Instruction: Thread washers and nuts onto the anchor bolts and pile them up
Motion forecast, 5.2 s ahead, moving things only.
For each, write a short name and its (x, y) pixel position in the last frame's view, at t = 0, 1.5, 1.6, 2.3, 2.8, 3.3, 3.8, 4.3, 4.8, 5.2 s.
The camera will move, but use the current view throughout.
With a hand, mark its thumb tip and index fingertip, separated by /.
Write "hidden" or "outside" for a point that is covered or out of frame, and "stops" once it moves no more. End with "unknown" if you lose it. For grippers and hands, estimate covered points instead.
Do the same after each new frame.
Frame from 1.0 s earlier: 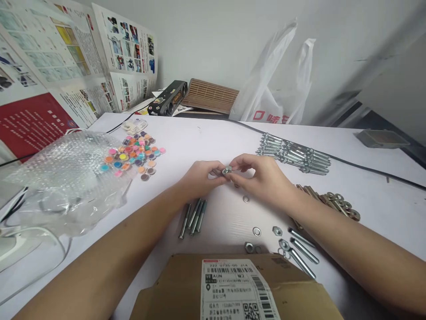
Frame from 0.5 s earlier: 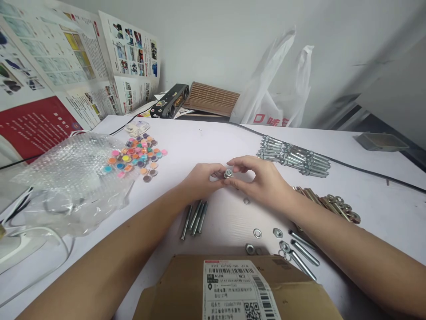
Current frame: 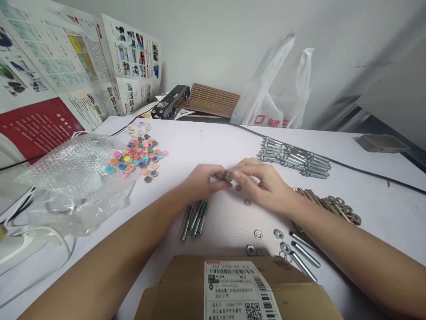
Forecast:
silver anchor bolt: (221, 176) (222, 177) (222, 177) (231, 178) (274, 159) (272, 158) (272, 158) (272, 158) (272, 158) hidden
silver anchor sleeve: hidden hidden hidden hidden (271, 188) (271, 188) (271, 188) (272, 188) (265, 181) (247, 169)
left hand: (231, 184)/(229, 183) (230, 184)/(231, 183) (229, 184)/(230, 184) (234, 183)/(233, 181) (222, 165)/(221, 177) (217, 159)/(215, 176) (207, 218)/(203, 217) (204, 218)/(208, 223) (231, 177)/(227, 180) (230, 183)/(234, 185)
right hand: (237, 175)/(233, 179) (245, 175)/(246, 186) (238, 179)/(234, 172) (234, 178)/(239, 179) (281, 169)/(286, 170) (254, 182)/(264, 186) (273, 170)/(282, 174) (268, 177)/(281, 183) (261, 186)/(268, 187) (242, 175)/(240, 172)

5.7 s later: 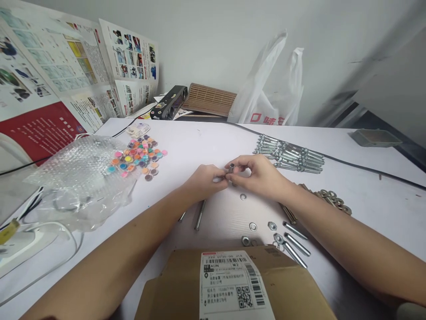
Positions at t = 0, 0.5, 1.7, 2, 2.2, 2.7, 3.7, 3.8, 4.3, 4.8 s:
silver anchor sleeve: (230, 169) (225, 174) (221, 174) stops
silver flat washer: (243, 196) (241, 196) (228, 174) (227, 173) (227, 175) (226, 175) hidden hidden hidden (227, 176)
silver spring washer: (254, 242) (254, 242) (254, 242) (254, 242) (254, 242) (255, 237) (228, 175) stops
left hand: (224, 181)/(226, 186) (224, 180)/(226, 183) (230, 179)/(231, 178) (229, 178)/(230, 178) (229, 179)/(229, 178) (229, 180)/(229, 177) (228, 182)/(230, 181) stops
right hand: (231, 177)/(227, 171) (244, 198)/(248, 198) (237, 179)/(244, 183) (270, 223)/(276, 227) (269, 222)/(273, 226) (270, 237)/(269, 246) (227, 176)/(232, 183) (227, 178)/(235, 185) (227, 175)/(242, 185) (261, 215)/(274, 216)

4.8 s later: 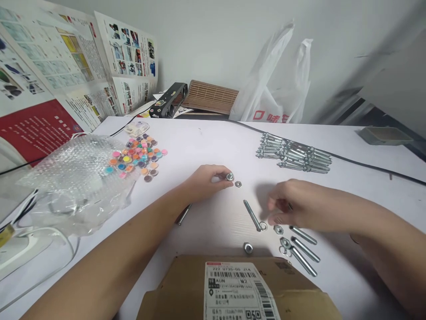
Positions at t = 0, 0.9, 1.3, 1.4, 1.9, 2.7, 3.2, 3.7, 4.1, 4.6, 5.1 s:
silver anchor bolt: (223, 177) (224, 178) (225, 178) (224, 178) (225, 177) (223, 178) (230, 174) (266, 156) stops
silver hex nut: (278, 229) (233, 177) (232, 177) (230, 177) (232, 175) (230, 177) (237, 170) hidden hidden hidden hidden
silver anchor bolt: (182, 215) (182, 215) (182, 215) (182, 215) (182, 215) (182, 215) (182, 215) (182, 215) (185, 216) (223, 168) (224, 178)
silver flat washer: (263, 226) (263, 226) (263, 226) (263, 226) (263, 226) (263, 226) (263, 226) (263, 226) (263, 226) (264, 226) (245, 192)
left hand: (232, 183)/(233, 183) (232, 183)/(233, 184) (232, 183)/(232, 186) (232, 184)/(234, 185) (233, 183)/(232, 186) (232, 184)/(232, 187) (233, 179)/(235, 177) (208, 152)/(200, 180) (182, 217)/(173, 214) (224, 172)/(225, 176) (229, 182)/(229, 185)
right hand: (268, 219)/(281, 220) (239, 181)/(236, 180) (234, 185)/(230, 172) (235, 186)/(235, 177) (244, 174)/(242, 180) (245, 180)/(238, 173) (242, 173)/(240, 167) (258, 160)/(260, 157) (258, 172)/(261, 169) (271, 223)/(276, 225) (249, 194)/(253, 199)

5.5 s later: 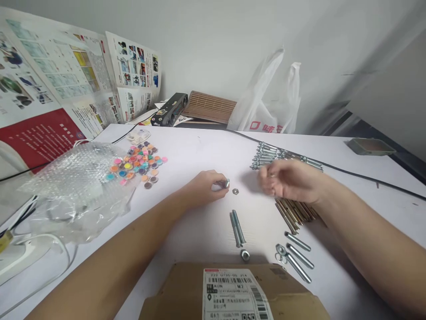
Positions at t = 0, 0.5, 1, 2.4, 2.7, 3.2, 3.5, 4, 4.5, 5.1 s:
silver flat washer: (273, 192) hidden hidden hidden (246, 188) (226, 185) (227, 184) (228, 186) (228, 185) hidden
silver anchor sleeve: (298, 241) (298, 241) (269, 208) (222, 184) stops
silver spring washer: (278, 257) (278, 257) (278, 257) (278, 257) (278, 257) (278, 257) (278, 257) (277, 260) (278, 252) (229, 186)

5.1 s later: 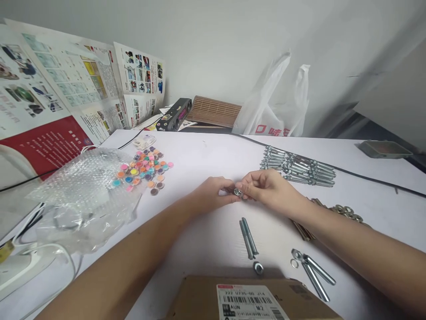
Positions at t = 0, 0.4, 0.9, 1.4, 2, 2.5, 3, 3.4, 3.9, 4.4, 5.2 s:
silver anchor bolt: (231, 190) (230, 191) (229, 190) (230, 191) (231, 189) (232, 189) (230, 192) (232, 192) (234, 193) (246, 194) (323, 172)
silver anchor sleeve: (229, 190) (228, 190) (228, 190) (229, 192) (229, 189) (230, 189) (228, 192) (230, 192) (232, 193) (245, 196) hidden
silver hex nut: (258, 268) (258, 268) (258, 269) (238, 194) (238, 189) (239, 190) (237, 192) (238, 193) (241, 192) (250, 189) hidden
left hand: (238, 199)/(239, 196) (238, 199)/(238, 197) (240, 199)/(238, 197) (237, 198)/(236, 196) (239, 198)/(230, 200) (239, 198)/(236, 199) (242, 198)/(237, 199) (240, 200)/(237, 200) (233, 197)/(234, 198) (249, 203)/(241, 203) (243, 199)/(247, 186)
right hand: (237, 190)/(241, 195) (241, 190)/(244, 190) (272, 270)/(275, 281) (247, 197)/(243, 197) (241, 196)/(241, 194) (247, 192)/(248, 195) (247, 203)/(242, 207) (245, 197)/(242, 204) (241, 198)/(245, 202) (255, 188)/(261, 209) (332, 176)/(344, 182)

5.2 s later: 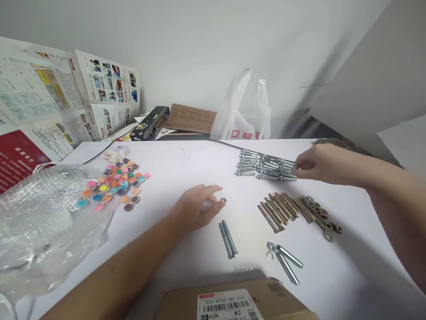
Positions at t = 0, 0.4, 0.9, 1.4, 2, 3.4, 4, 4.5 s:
silver anchor bolt: (285, 171) (281, 179) (291, 184) stops
silver sleeves with nut and washer: (282, 258) (282, 258) (282, 258) (271, 252) (244, 222) (240, 214) stops
bare silver bolt: (230, 237) (230, 237) (230, 237) (230, 237) (230, 237) (230, 237) (230, 237) (242, 236)
bare silver bolt: (226, 240) (226, 240) (226, 240) (226, 240) (226, 240) (225, 244) (218, 227) (216, 224)
small clear plastic bag: (244, 268) (244, 268) (244, 268) (244, 268) hidden hidden (268, 280) (258, 278)
left hand: (220, 204)/(223, 190) (217, 201)/(220, 192) (216, 199)/(217, 197) (217, 225)/(203, 225) (218, 226)/(206, 226) (220, 230)/(210, 230) (221, 216)/(211, 219) (220, 217)/(211, 222)
right hand: (293, 173)/(303, 178) (285, 184)/(293, 189) (333, 250)/(339, 256) (266, 257)/(271, 244) (238, 226)/(247, 223) unknown

